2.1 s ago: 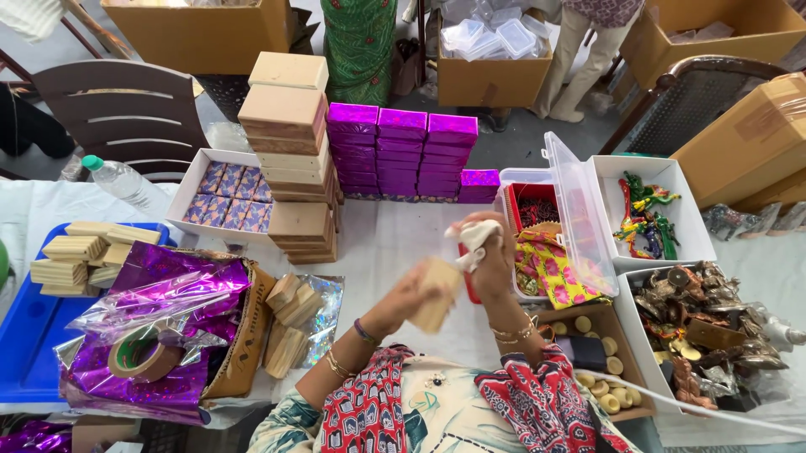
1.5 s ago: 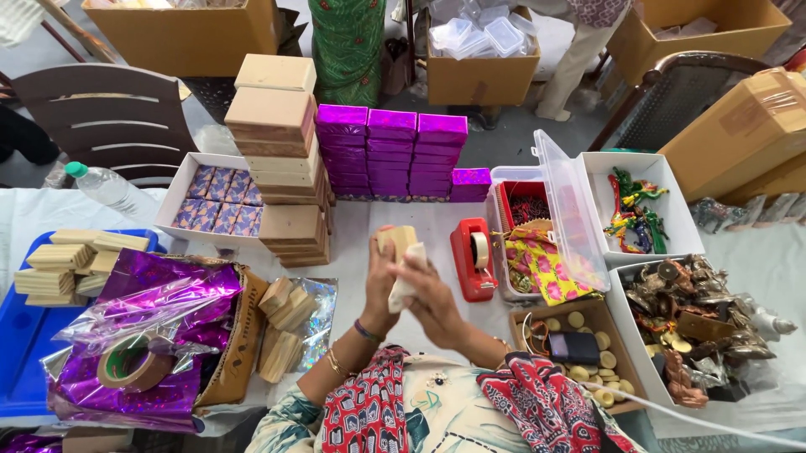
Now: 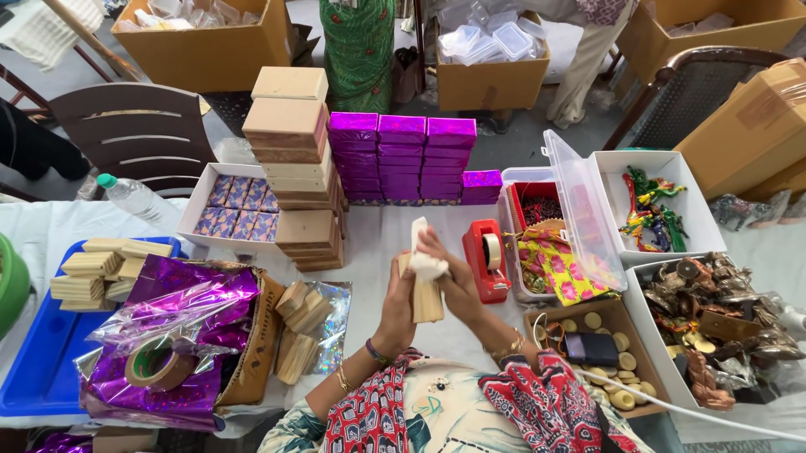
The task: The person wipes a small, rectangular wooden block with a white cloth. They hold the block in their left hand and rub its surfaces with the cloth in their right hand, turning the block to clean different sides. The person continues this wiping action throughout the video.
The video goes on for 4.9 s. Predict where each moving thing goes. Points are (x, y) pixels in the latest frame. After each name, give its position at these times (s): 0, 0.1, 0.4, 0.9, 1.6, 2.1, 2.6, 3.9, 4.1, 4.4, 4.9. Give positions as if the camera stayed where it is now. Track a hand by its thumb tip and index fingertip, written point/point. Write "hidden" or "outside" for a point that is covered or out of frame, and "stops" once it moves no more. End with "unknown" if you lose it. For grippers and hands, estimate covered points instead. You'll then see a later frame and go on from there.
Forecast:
small rectangular wooden block: (423, 291) (420, 287) (416, 286) (419, 287) (392, 262) (398, 271) (393, 268) (407, 253) (409, 260) (424, 271) hidden
white cloth: (424, 254) (421, 253) (417, 254) (421, 254) (404, 287) (416, 292) (412, 284) (426, 263) (425, 256) (434, 251) (429, 262)
left hand: (401, 261)/(411, 248) (400, 259)/(409, 247) (394, 259)/(406, 247) (398, 261)/(409, 247) (378, 255)/(390, 242) (392, 266)/(406, 254) (394, 265)/(401, 247) (416, 254)/(398, 234) (417, 254)/(405, 235) (424, 262)/(412, 242) (429, 270)/(410, 242)
right hand: (433, 271)/(419, 245) (431, 271)/(418, 246) (431, 272)/(411, 250) (427, 268)/(417, 244) (407, 307)/(391, 288) (420, 303)/(402, 289) (422, 296)/(400, 275) (423, 263)/(425, 232) (430, 256)/(428, 224) (442, 254)/(428, 243) (437, 268)/(421, 251)

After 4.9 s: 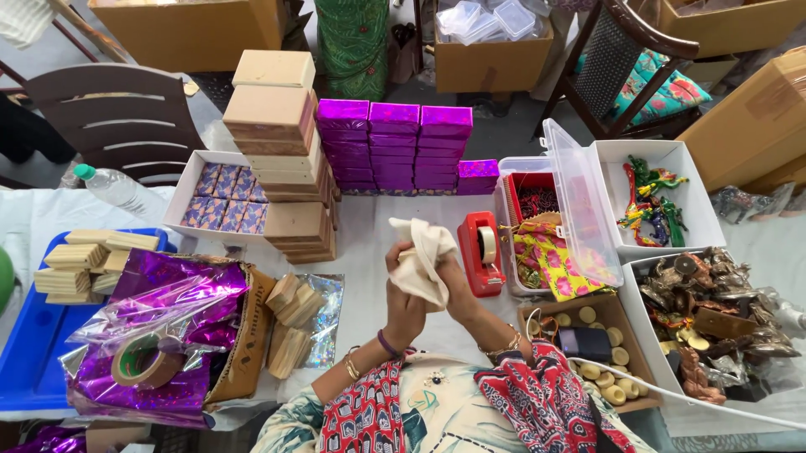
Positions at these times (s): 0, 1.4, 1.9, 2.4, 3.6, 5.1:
small rectangular wooden block: hidden (369, 245) (369, 240) (378, 238) (391, 242) (429, 280)
white cloth: (423, 259) (387, 267) (390, 263) (407, 254) (391, 269) (424, 232)
left hand: (423, 269)/(404, 240) (359, 242)/(364, 226) (355, 238)/(362, 223) (371, 239)/(360, 225) (374, 237)/(387, 225) (407, 253)/(419, 239)
right hand: (432, 266)/(416, 248) (398, 284)/(384, 257) (392, 286)/(376, 261) (402, 283)/(387, 252) (409, 270)/(400, 245) (426, 244)/(423, 234)

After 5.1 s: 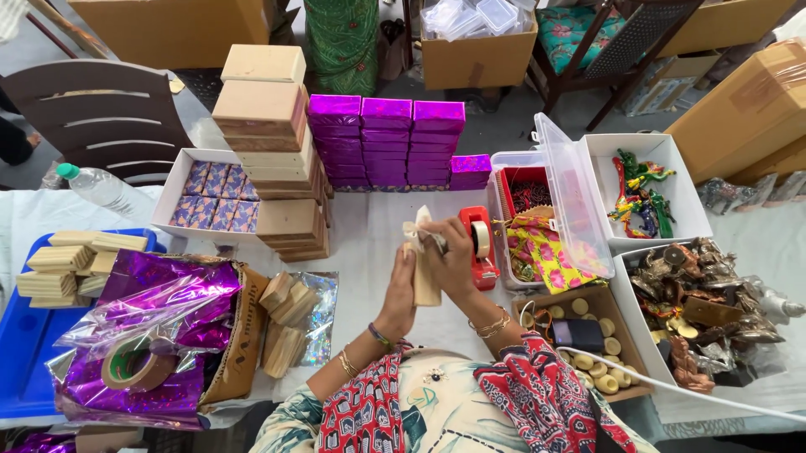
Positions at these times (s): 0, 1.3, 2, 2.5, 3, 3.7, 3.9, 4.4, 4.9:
small rectangular wooden block: (424, 278) (404, 246) (412, 259) (392, 243) (405, 253) (391, 251) (416, 277) (413, 267) (405, 252)
white cloth: (419, 230) (415, 259) (419, 253) (412, 261) (405, 259) (408, 265) (412, 249) (418, 236) (409, 265)
left hand: (402, 252)/(415, 238) (384, 234)/(401, 222) (398, 242)/(412, 232) (376, 230)/(388, 217) (390, 250)/(412, 243) (364, 240)/(395, 233) (387, 249)/(418, 244) (385, 245)/(413, 236) (378, 239)/(407, 230)
right hand: (422, 243)/(419, 232) (410, 261)/(412, 257) (421, 259)/(421, 254) (411, 262)/(412, 259) (404, 264)/(405, 260) (410, 259)/(412, 256) (405, 254)/(406, 248) (418, 228)/(421, 223) (407, 247)/(415, 247)

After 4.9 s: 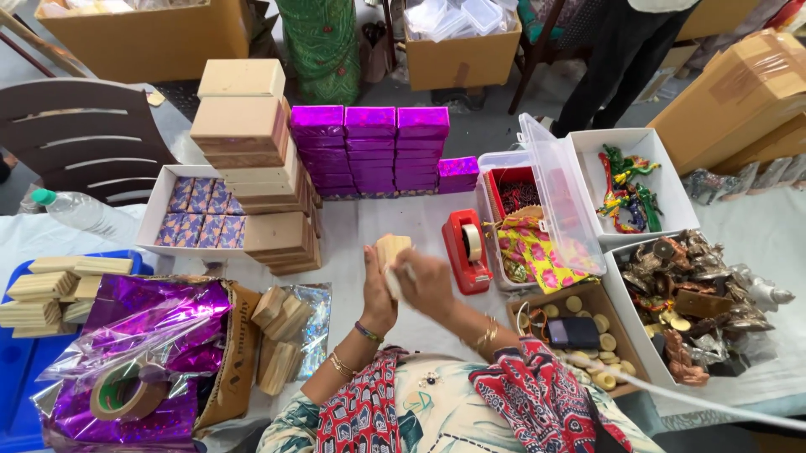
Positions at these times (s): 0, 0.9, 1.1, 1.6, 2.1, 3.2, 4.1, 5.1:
small rectangular wooden block: (393, 260) (390, 260) (413, 286) (405, 286) (390, 266) (405, 279) (404, 285) (394, 263)
white cloth: (397, 276) (392, 283) (404, 260) (399, 265) (394, 298) (412, 253) (410, 264) (410, 298)
left hand: (365, 250)/(394, 238) (361, 258)/(390, 244) (375, 267)/(401, 251) (368, 266)/(399, 249) (356, 261)/(388, 243) (385, 265)/(399, 242) (382, 262)/(393, 244) (377, 256)/(402, 252)
right hand: (394, 257)/(402, 256) (388, 269)/(398, 267) (392, 250)/(401, 250) (390, 256)/(399, 256) (389, 276)/(400, 277) (397, 256)/(406, 254) (402, 258)/(414, 254) (410, 280)/(414, 282)

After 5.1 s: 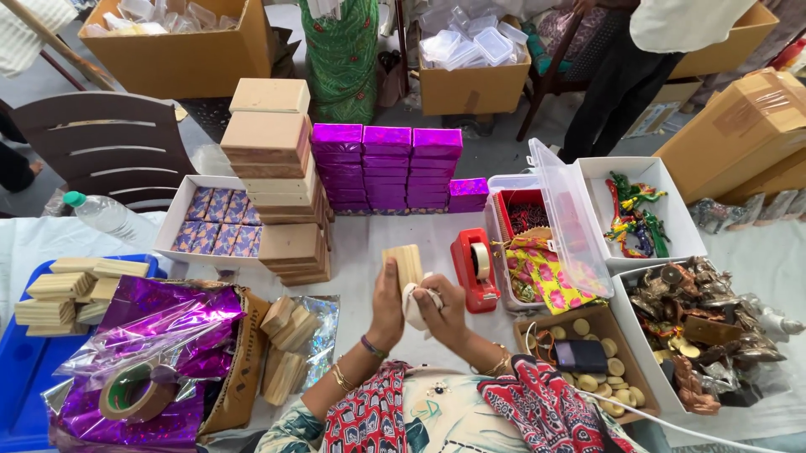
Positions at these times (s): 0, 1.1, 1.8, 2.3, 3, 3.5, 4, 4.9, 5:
small rectangular wooden block: (403, 271) (404, 269) (424, 296) (430, 300) (412, 274) (422, 298) (409, 283) stops
white cloth: (418, 306) (424, 284) (430, 285) (441, 267) (414, 298) (428, 281) (428, 281) (416, 294) (406, 301)
left hand: (387, 263)/(411, 261) (401, 262)/(408, 251) (410, 274)/(428, 268) (420, 277)/(439, 277) (391, 264)/(424, 267) (399, 273)/(430, 275) (382, 264)/(415, 259) (378, 271)/(410, 265) (385, 280)/(408, 272)
right hand: (418, 288)/(423, 290) (418, 274)/(423, 273) (427, 265)/(432, 267) (444, 252)/(445, 256) (415, 291)/(420, 289) (419, 280)/(428, 275) (426, 270)/(431, 271) (415, 285)/(421, 283) (399, 300)/(408, 294)

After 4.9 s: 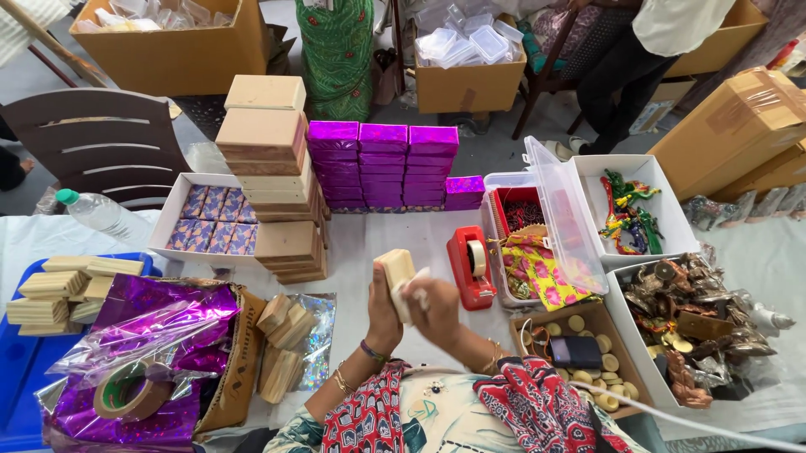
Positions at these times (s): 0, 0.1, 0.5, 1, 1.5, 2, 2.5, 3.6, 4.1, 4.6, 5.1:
small rectangular wooden block: (398, 281) (402, 278) (403, 277) (419, 300) (415, 298) (405, 286) (413, 296) (406, 279) (401, 271) (408, 290) (426, 305)
white cloth: (412, 291) (402, 297) (407, 296) (418, 278) (427, 274) (425, 277) (413, 275) (425, 285) (408, 301) (427, 279) (436, 274)
left hand: (374, 268)/(406, 262) (381, 277)/(404, 269) (381, 272)/(411, 265) (396, 279)/(423, 275) (389, 277)/(418, 271) (382, 270)/(412, 265) (387, 276)/(409, 262) (392, 257)/(398, 241) (385, 258)/(397, 247) (391, 268)/(405, 259) (407, 278)/(422, 274)
right hand: (411, 282)/(417, 280) (395, 297)/(404, 291) (405, 291)/(411, 288) (412, 276)/(416, 272) (418, 273)/(419, 271) (419, 273)/(421, 270) (406, 280)/(409, 278) (413, 277)/(421, 278) (402, 291)/(415, 292) (415, 270)/(422, 275) (433, 258)/(437, 264)

